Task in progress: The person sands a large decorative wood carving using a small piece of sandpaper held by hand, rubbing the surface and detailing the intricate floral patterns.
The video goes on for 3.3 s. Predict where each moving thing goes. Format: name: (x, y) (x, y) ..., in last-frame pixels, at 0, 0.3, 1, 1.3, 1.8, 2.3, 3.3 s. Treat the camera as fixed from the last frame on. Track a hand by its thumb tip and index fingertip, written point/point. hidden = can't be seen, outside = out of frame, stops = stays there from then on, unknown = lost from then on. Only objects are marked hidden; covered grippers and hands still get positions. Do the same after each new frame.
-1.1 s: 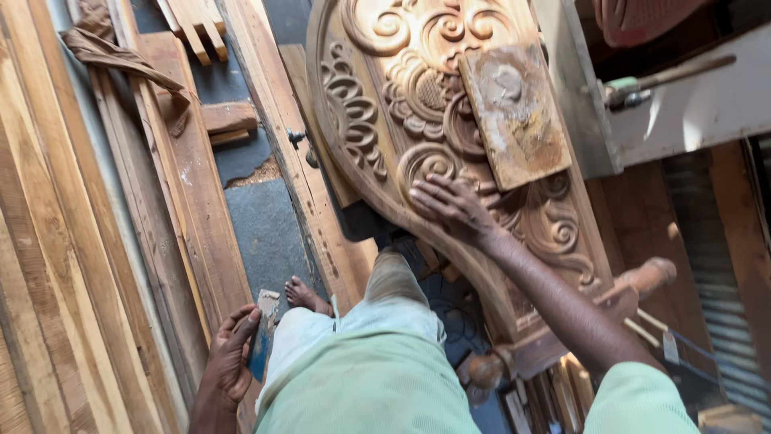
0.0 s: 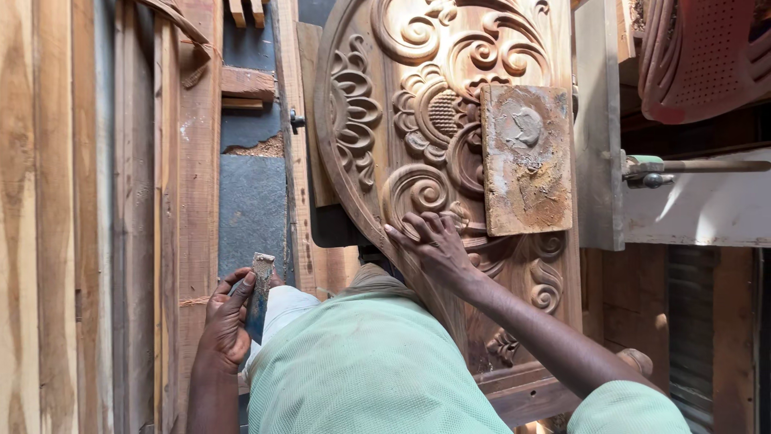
blue putty scraper with filler on its blade: (259, 295) (260, 295) (256, 280) (260, 284) (267, 288) (339, 273) (352, 201)
left hand: (252, 278)/(249, 271) (250, 276)/(248, 270) (249, 264)/(246, 257) (252, 267)/(249, 260) (257, 275)/(254, 268) (335, 253)/(332, 242) (358, 179)/(362, 168)
right hand: (421, 241)/(388, 228) (413, 239)/(394, 232) (396, 234)/(386, 203) (425, 238)/(416, 206) (418, 253)/(403, 233) (521, 331)/(522, 303) (460, 336)/(479, 313)

